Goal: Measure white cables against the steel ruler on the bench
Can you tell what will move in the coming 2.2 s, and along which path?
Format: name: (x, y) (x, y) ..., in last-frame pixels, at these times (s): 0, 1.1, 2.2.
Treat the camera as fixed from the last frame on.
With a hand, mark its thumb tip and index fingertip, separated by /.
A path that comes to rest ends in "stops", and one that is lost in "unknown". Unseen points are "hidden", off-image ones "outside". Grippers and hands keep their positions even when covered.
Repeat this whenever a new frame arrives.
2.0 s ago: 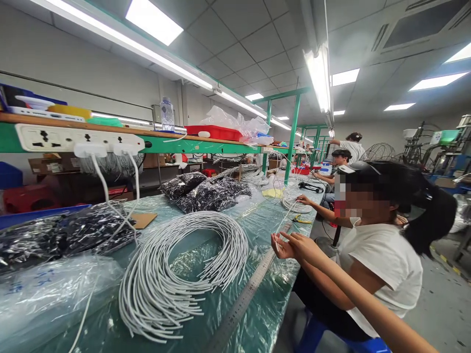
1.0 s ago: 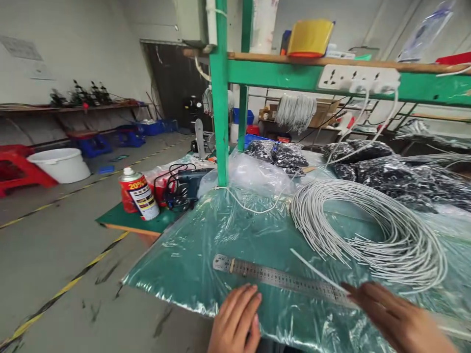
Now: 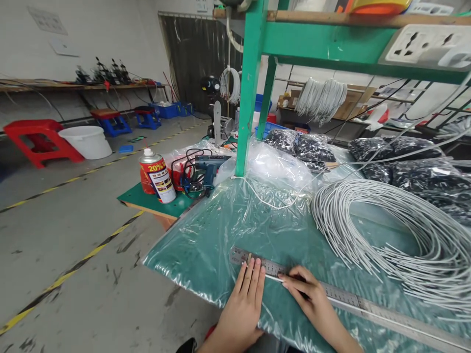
left hand: (266, 318)/(265, 269) (258, 303)/(266, 271) (253, 303)/(265, 269)
right hand: (287, 282)/(279, 284) (288, 284)/(279, 274) (290, 278)/(284, 277)

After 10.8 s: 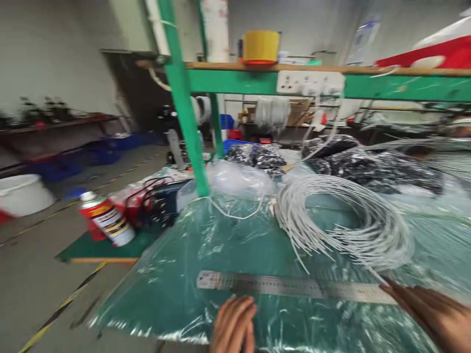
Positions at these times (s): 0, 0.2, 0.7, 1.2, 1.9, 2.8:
white cable: (377, 276) (301, 279) (250, 296) (259, 294) (255, 296) (255, 294)
left hand: (238, 323)/(253, 311) (266, 337)/(277, 314) (244, 320)/(245, 290) outside/(237, 292) (245, 344)/(236, 296) (227, 325)/(236, 295)
right hand: (405, 299)/(379, 275) (326, 302)/(308, 291) (254, 300)/(251, 299) (255, 295)/(253, 295) (254, 294)/(254, 300) (254, 294)/(254, 299)

